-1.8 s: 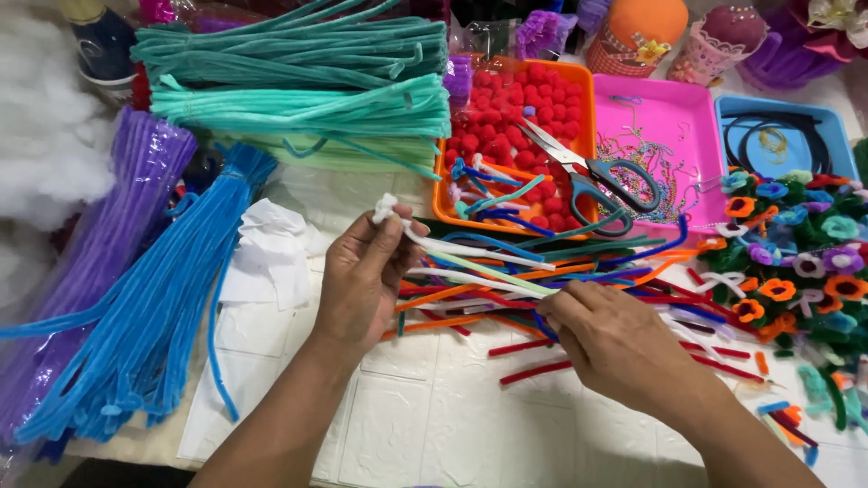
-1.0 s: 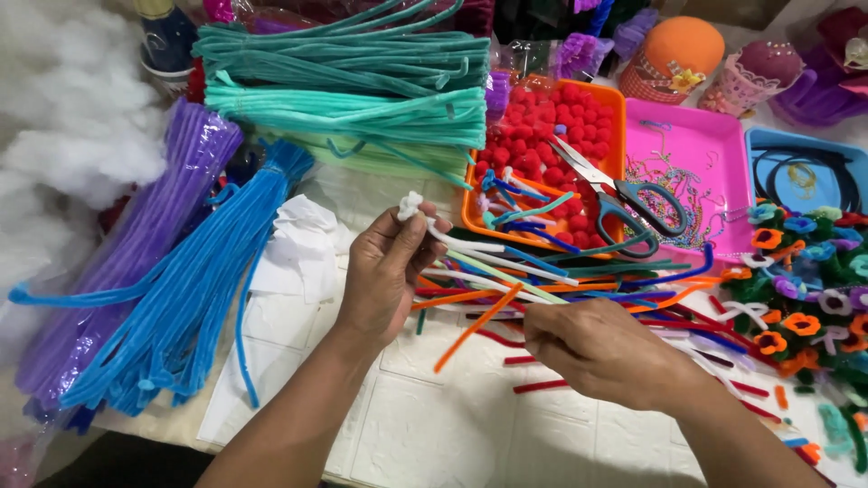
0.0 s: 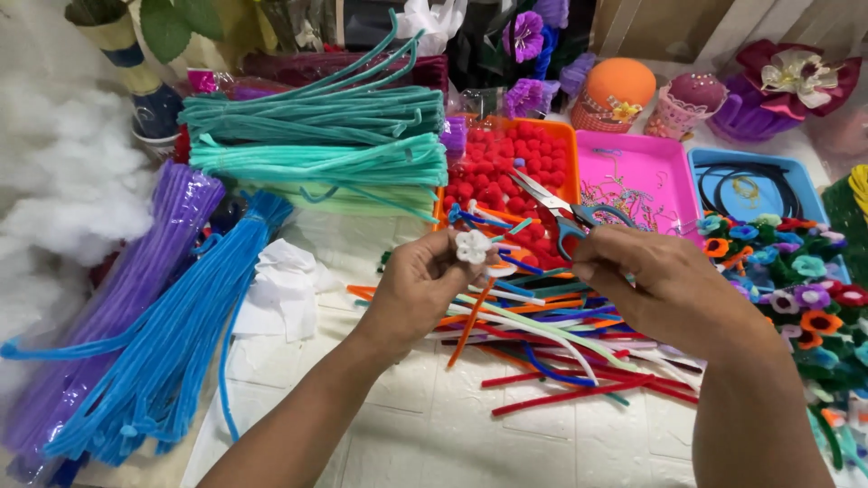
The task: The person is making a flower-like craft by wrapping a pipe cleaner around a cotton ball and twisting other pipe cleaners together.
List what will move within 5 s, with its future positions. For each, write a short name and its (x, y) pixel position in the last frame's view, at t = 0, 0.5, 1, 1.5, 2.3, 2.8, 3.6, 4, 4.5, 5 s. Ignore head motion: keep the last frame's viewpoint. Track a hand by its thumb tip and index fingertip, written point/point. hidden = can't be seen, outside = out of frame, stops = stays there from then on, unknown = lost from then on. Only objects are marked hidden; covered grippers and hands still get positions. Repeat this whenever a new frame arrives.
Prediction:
white pipe cleaner flower: (472, 247) (507, 225) (476, 224) (476, 232) (484, 242) (474, 233) (478, 236) (471, 233) (483, 246) (464, 231)
short red pipe cleaner: (556, 266) (550, 236) (549, 251) (548, 243) (524, 227) (523, 237) (524, 228) (540, 239) (535, 242) (530, 234)
left hand: (482, 265)/(493, 250) (535, 241)/(532, 238) (521, 235)/(516, 218) (520, 232)/(515, 225) (533, 239)/(524, 235) (526, 231)/(518, 228) (526, 234)/(520, 230) (514, 224)/(513, 217) (504, 227)/(512, 213) (508, 231)/(520, 221)
right hand: (586, 274)/(584, 279) (583, 247)/(579, 254) (582, 260)/(575, 266) (563, 258)/(559, 270) (548, 255)/(542, 265) (537, 256)/(529, 262) (531, 244)/(529, 238) (553, 242)/(547, 258) (549, 248)/(539, 263) (547, 248)/(541, 267)

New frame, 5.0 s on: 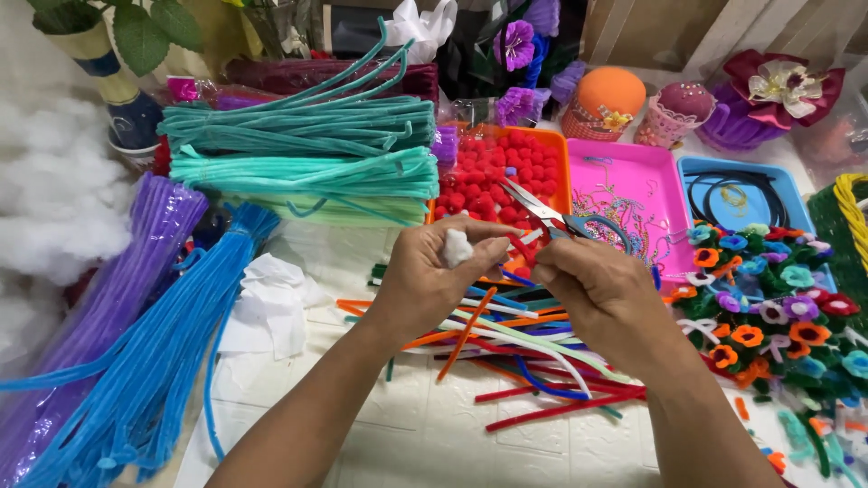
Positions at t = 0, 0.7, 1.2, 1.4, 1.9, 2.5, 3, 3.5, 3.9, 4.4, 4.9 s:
white pipe cleaner flower: (457, 248) (462, 253) (471, 256) (455, 240) (468, 255) (465, 236) (476, 250) (473, 244) (478, 245) (479, 245) (485, 261)
short red pipe cleaner: (525, 251) (524, 271) (539, 245) (512, 252) (531, 269) (526, 248) (530, 271) (528, 252) stops
left hand: (502, 248)/(514, 237) (514, 261)/(513, 271) (518, 263)/(504, 273) (499, 230)/(499, 241) (507, 270)/(501, 272) (507, 234)/(509, 245) (515, 267)/(513, 262) (521, 247)/(525, 246) (520, 259)/(522, 255) (515, 258)/(521, 256) (518, 252)/(523, 236)
right hand: (541, 264)/(536, 284) (550, 268)/(549, 280) (566, 259)/(563, 280) (527, 266)/(519, 282) (547, 272)/(551, 293) (537, 264)/(539, 287) (543, 273)/(553, 298) (542, 266)/(541, 288) (537, 274)/(543, 295) (534, 260)/(535, 284) (538, 259)/(537, 277)

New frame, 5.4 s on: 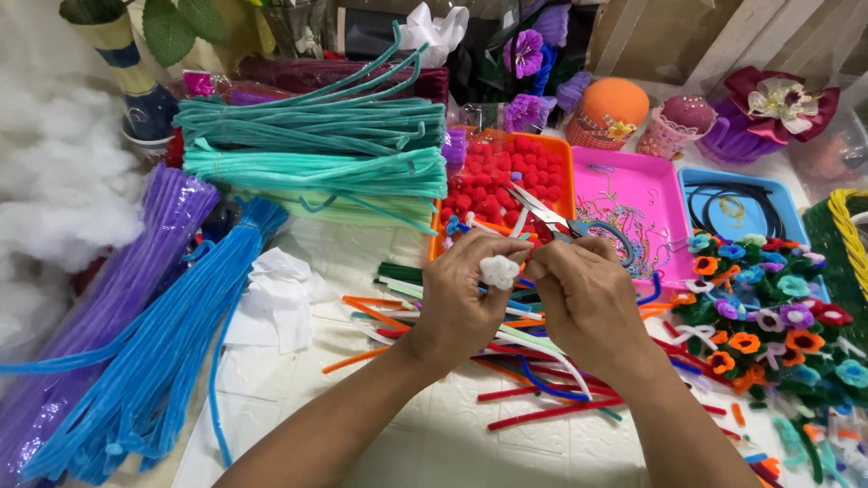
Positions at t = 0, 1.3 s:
white pipe cleaner flower: (498, 271) (488, 244)

